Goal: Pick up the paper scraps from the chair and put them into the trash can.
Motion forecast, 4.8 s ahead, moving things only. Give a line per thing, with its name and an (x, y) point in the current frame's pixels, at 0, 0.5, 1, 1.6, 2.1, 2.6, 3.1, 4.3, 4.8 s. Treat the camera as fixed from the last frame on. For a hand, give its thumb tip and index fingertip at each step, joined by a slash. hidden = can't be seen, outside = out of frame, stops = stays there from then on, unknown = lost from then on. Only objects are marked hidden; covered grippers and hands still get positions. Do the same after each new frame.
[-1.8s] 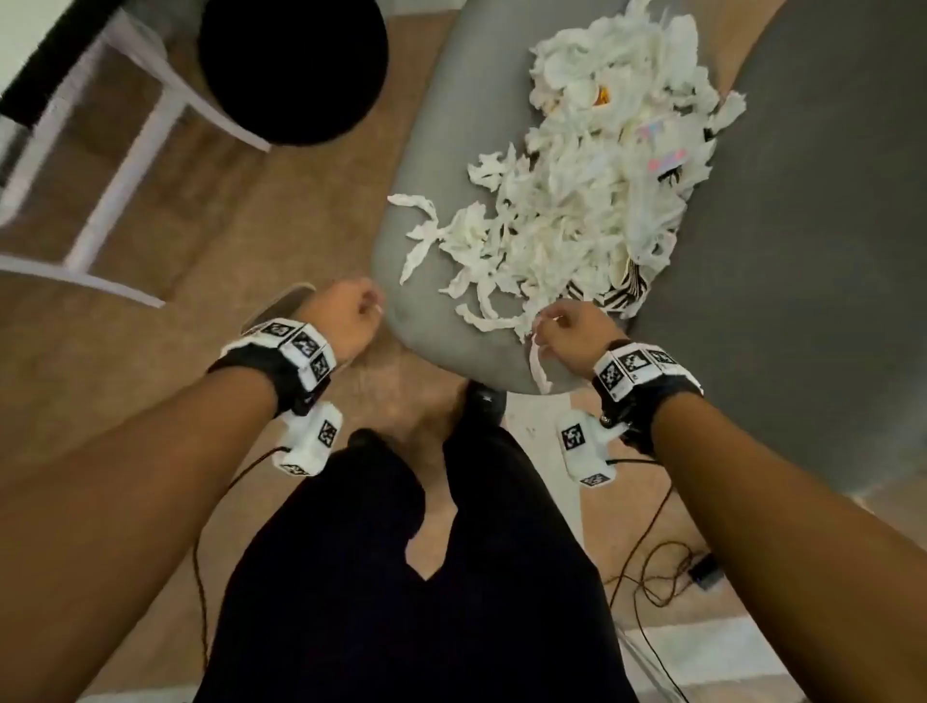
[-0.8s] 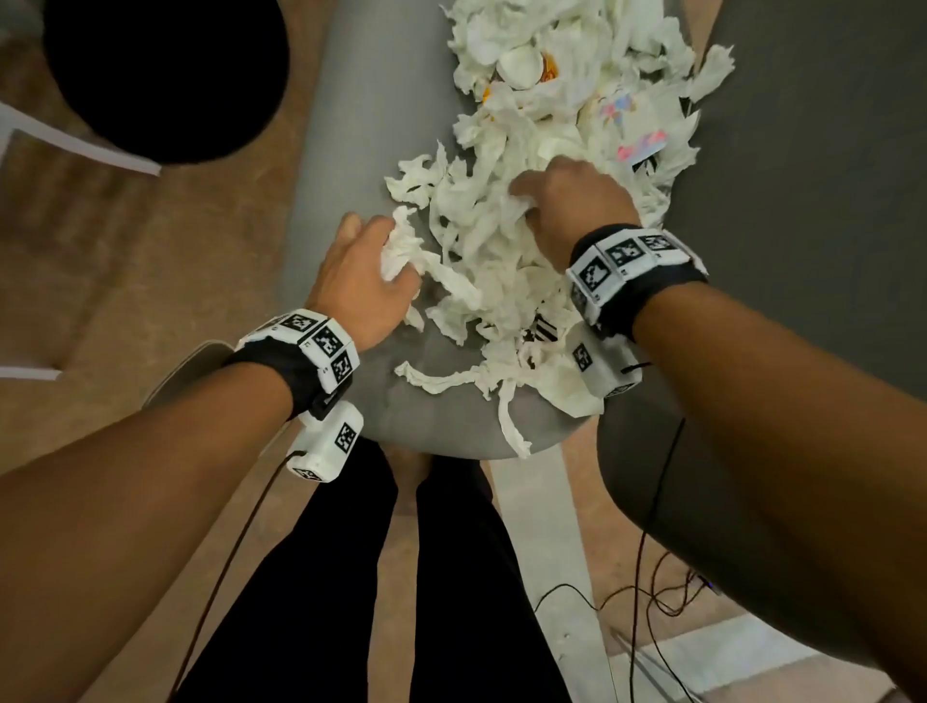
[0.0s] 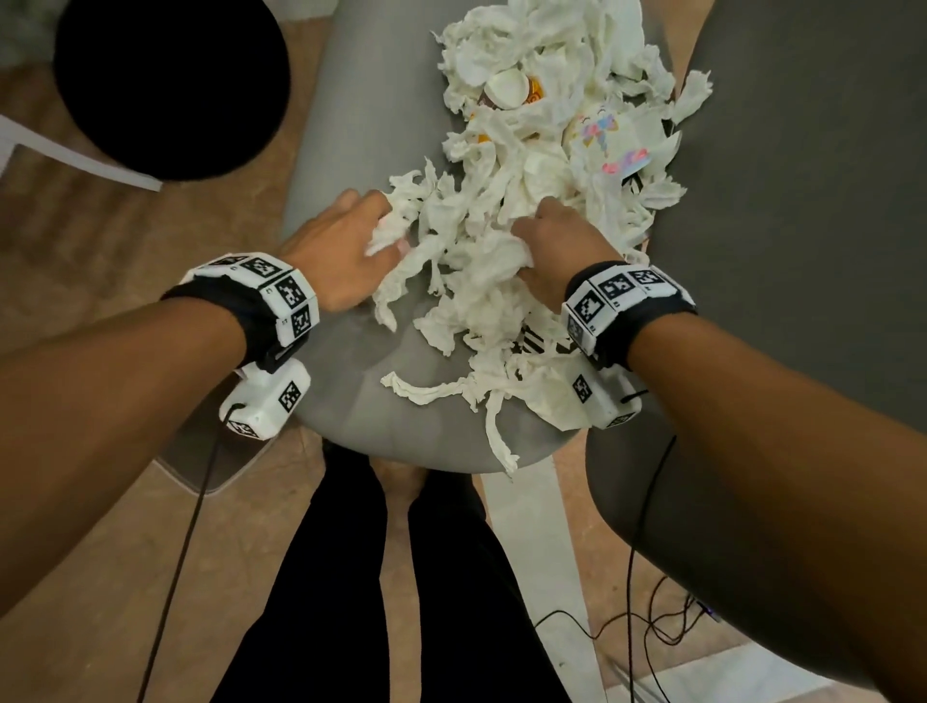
bunch of white paper scraps: (395, 225) (397, 196) (394, 208) (175, 358) (122, 473) (138, 445) (139, 466) stops
bunch of white paper scraps: (497, 258) (483, 196) (493, 219) (386, 244) (150, 440) (185, 395) (196, 407) hidden hidden
long white paper strip: hidden hidden hidden hidden (245, 379) hidden hidden hidden (155, 383)
left hand: (408, 239)/(384, 223) (417, 211)/(400, 220) (430, 211)/(401, 249) (251, 301)/(249, 360) (169, 450)/(169, 437) (203, 459)/(191, 419) (204, 477)/(177, 446) (175, 472)/(142, 447) (200, 480)/(134, 465)
right hand: (520, 272)/(520, 238) (470, 220)/(519, 182) (507, 182)/(521, 217) (373, 185)/(414, 256) (110, 421)/(147, 426) (170, 408)/(183, 394) (241, 425)/(207, 421) (297, 405)/(308, 394) (175, 411)/(176, 396)

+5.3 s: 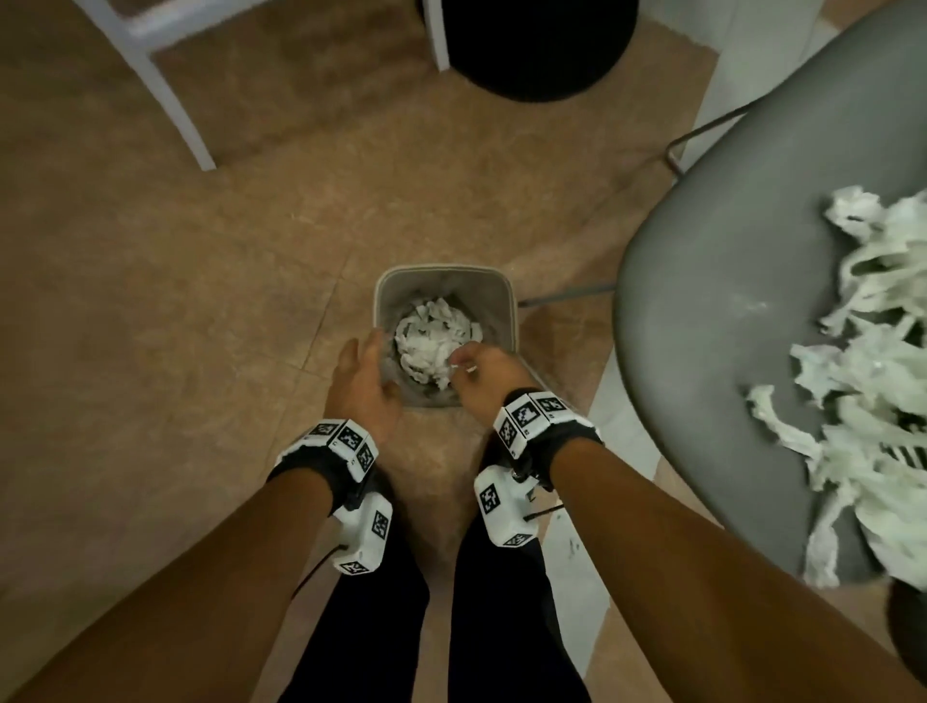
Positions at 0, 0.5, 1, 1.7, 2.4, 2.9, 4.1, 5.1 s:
bunch of white paper scraps: hidden hidden outside (886, 234) (868, 235) (901, 280) (430, 295) hidden
bunch of white paper scraps: hidden hidden hidden outside outside outside (482, 272) hidden
left hand: (389, 383)/(383, 327) (828, 308)/(843, 280) (873, 362)/(884, 373) (896, 266)/(861, 253) (884, 244)/(859, 239) outside/(906, 270) (449, 308)/(447, 312) (589, 229)/(598, 235)
right hand: (455, 369)/(451, 361) outside/(904, 312) outside outside outside outside (448, 287)/(479, 283) (628, 237)/(595, 231)

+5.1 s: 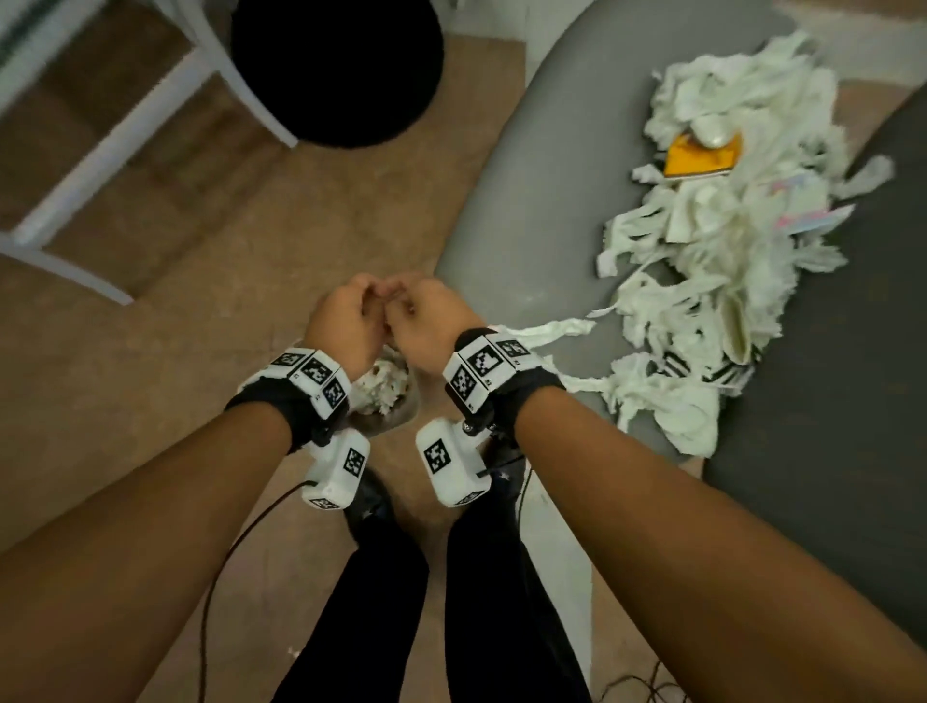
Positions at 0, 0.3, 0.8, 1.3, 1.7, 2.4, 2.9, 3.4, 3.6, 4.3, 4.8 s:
bunch of white paper scraps: hidden hidden (651, 246) (636, 253) (607, 233) (506, 276) (315, 344) (345, 395) (345, 395) hidden hidden
bunch of white paper scraps: hidden hidden hidden (729, 237) (761, 233) (624, 243) (368, 297) hidden hidden hidden hidden
bunch of white paper scraps: hidden hidden hidden hidden hidden hidden (641, 324) (641, 324) (641, 324) (673, 338) (610, 293)
left hand: (377, 300)/(391, 297) (577, 395)/(588, 337) (623, 310)/(634, 309) (616, 254)/(637, 239) (627, 225)/(613, 231) (514, 276)/(521, 267) (329, 346)/(317, 343) (315, 419)/(320, 390) (311, 394)/(319, 378) (649, 366)/(673, 335) (590, 299)/(613, 284)
right hand: (394, 303)/(379, 301) (681, 280)/(664, 271) (746, 270)/(755, 243) (756, 238)/(744, 225) (761, 213)/(751, 223) (612, 245)/(592, 252) (351, 299)/(352, 326) (341, 392)/(346, 367) (339, 374)/(332, 369) (737, 284)/(721, 270) (702, 270)/(685, 235)

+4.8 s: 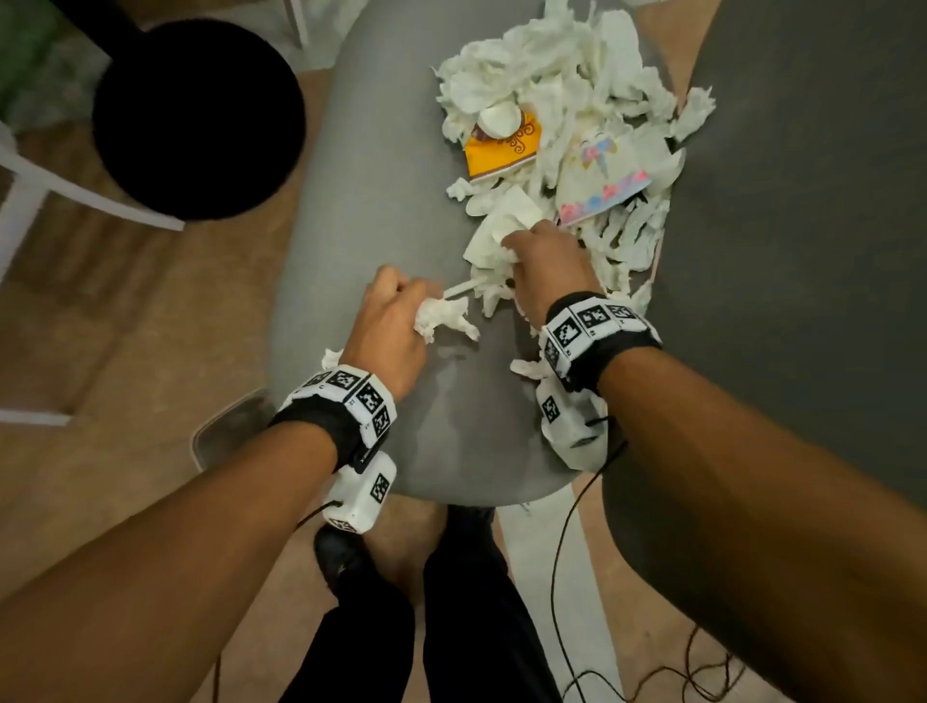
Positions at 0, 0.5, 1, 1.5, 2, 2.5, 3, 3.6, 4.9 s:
orange paper cup: (501, 143) (501, 143) (501, 143) (501, 143) (501, 143) (501, 143) (494, 145) (448, 155) (214, 459)
bunch of white paper scraps: (443, 316) (332, 342) (275, 363) (199, 451) (226, 473) hidden hidden hidden hidden
bunch of white paper scraps: (504, 268) (485, 279) (365, 350) (227, 449) hidden hidden hidden hidden hidden
left hand: (419, 331)/(438, 308) (346, 328)/(324, 357) (273, 348)/(273, 373) (207, 461)/(206, 441) (204, 478)/(213, 462) (357, 303)/(369, 291) (429, 310)/(440, 300) (389, 283)/(404, 271) (182, 487)/(191, 472)
right hand: (530, 267)/(507, 233) (465, 276)/(508, 257) (355, 326)/(373, 349) (201, 469)/(233, 452) (236, 473)/(231, 467) (429, 304)/(413, 304) (518, 174)/(506, 140) (469, 145)/(487, 140) (188, 466)/(190, 451)

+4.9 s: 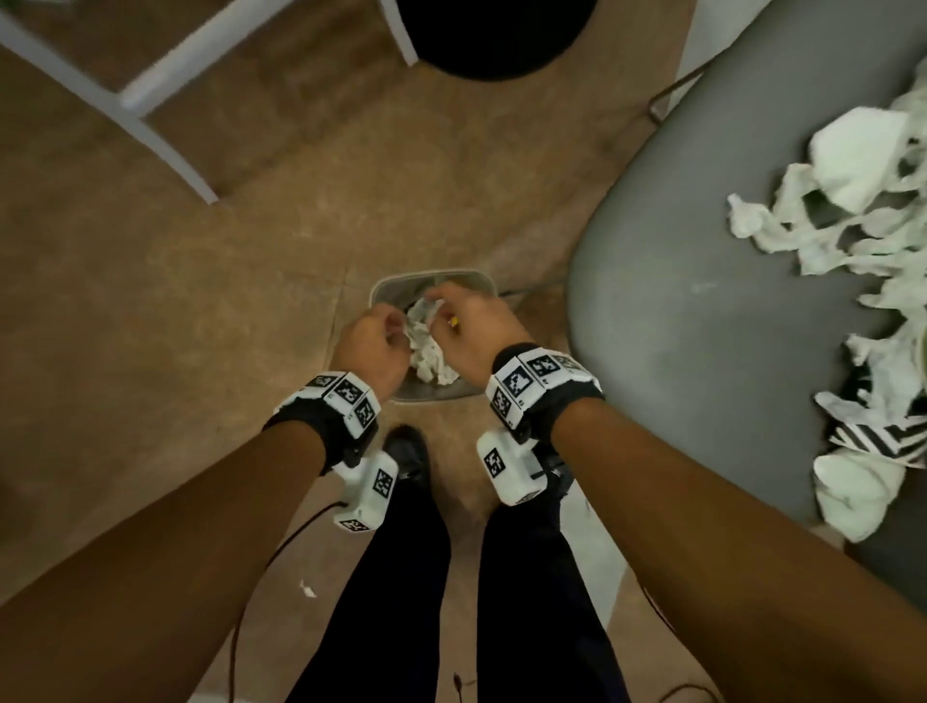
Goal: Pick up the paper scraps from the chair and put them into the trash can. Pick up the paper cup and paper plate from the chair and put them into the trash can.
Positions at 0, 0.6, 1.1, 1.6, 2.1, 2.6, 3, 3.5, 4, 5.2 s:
bunch of white paper scraps: hidden hidden (912, 282) (896, 252) (842, 320) (779, 229) (675, 228) (507, 245) (416, 316) hidden
bunch of white paper scraps: hidden hidden hidden hidden (891, 296) (805, 252) (721, 198) (556, 267) (450, 312) hidden
left hand: (397, 331)/(402, 321) (870, 300)/(887, 280) (864, 297)/(910, 261) (892, 241)/(845, 251) (811, 345)/(828, 314) (793, 223)/(753, 240) (693, 205)/(666, 201) (526, 233)/(507, 250) (418, 334)/(427, 327) (767, 334)/(778, 329)
right hand: (434, 316)/(428, 300) outside outside/(908, 312) outside outside/(925, 272) (847, 213)/(835, 191) (692, 228)/(706, 187) (521, 257)/(510, 263) (429, 344)/(447, 307) outside

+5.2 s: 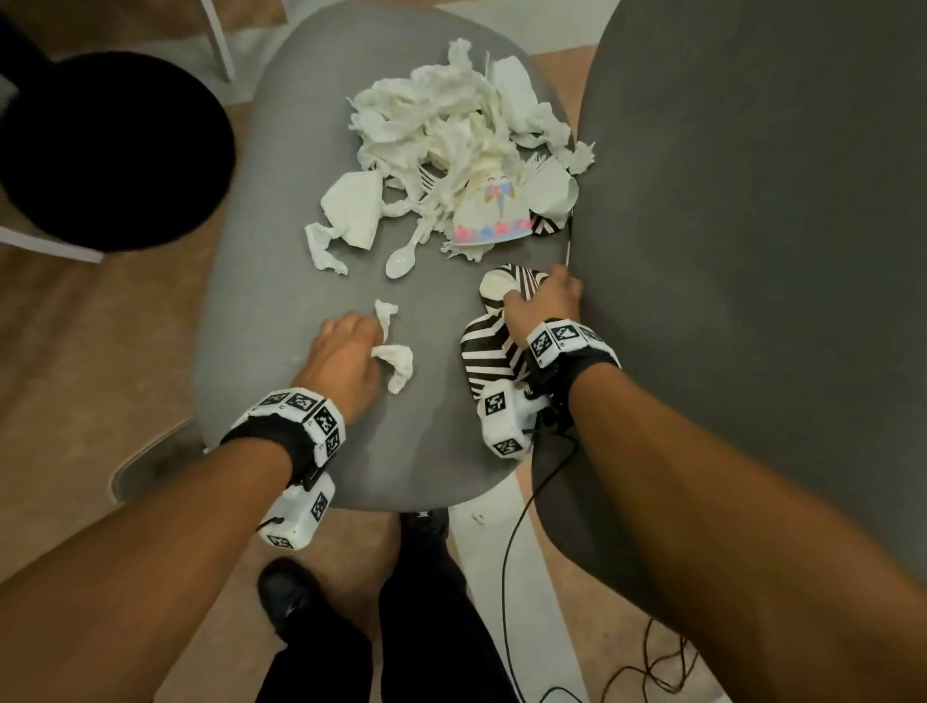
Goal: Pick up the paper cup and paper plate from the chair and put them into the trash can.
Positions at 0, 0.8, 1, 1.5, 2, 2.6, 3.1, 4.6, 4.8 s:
zebra-striped paper cup: (510, 287) (339, 299) (170, 385) hidden hidden hidden hidden hidden hidden
flattened chevron-striped paper cup: (488, 352) (488, 352) (488, 352) (488, 352) (488, 352) (461, 347) (406, 347) (116, 505) hidden
twisted white paper scraps: (391, 357) (188, 461) (143, 484) (40, 537) hidden hidden hidden hidden hidden
left hand: (365, 360)/(377, 349) (208, 358)/(225, 363) (80, 429)/(105, 428) (132, 525)/(134, 493) (141, 391)/(150, 377) (434, 383)/(464, 324) (384, 355)/(392, 334) (90, 433)/(102, 412) (214, 315)/(209, 271)
right hand: (513, 298)/(546, 276) (356, 280)/(370, 264) (185, 369)/(193, 345) (162, 496)/(178, 478) (171, 370)/(171, 365) (455, 386)/(495, 354) (427, 343)/(457, 325) (107, 431)/(102, 428) (257, 314)/(251, 312)

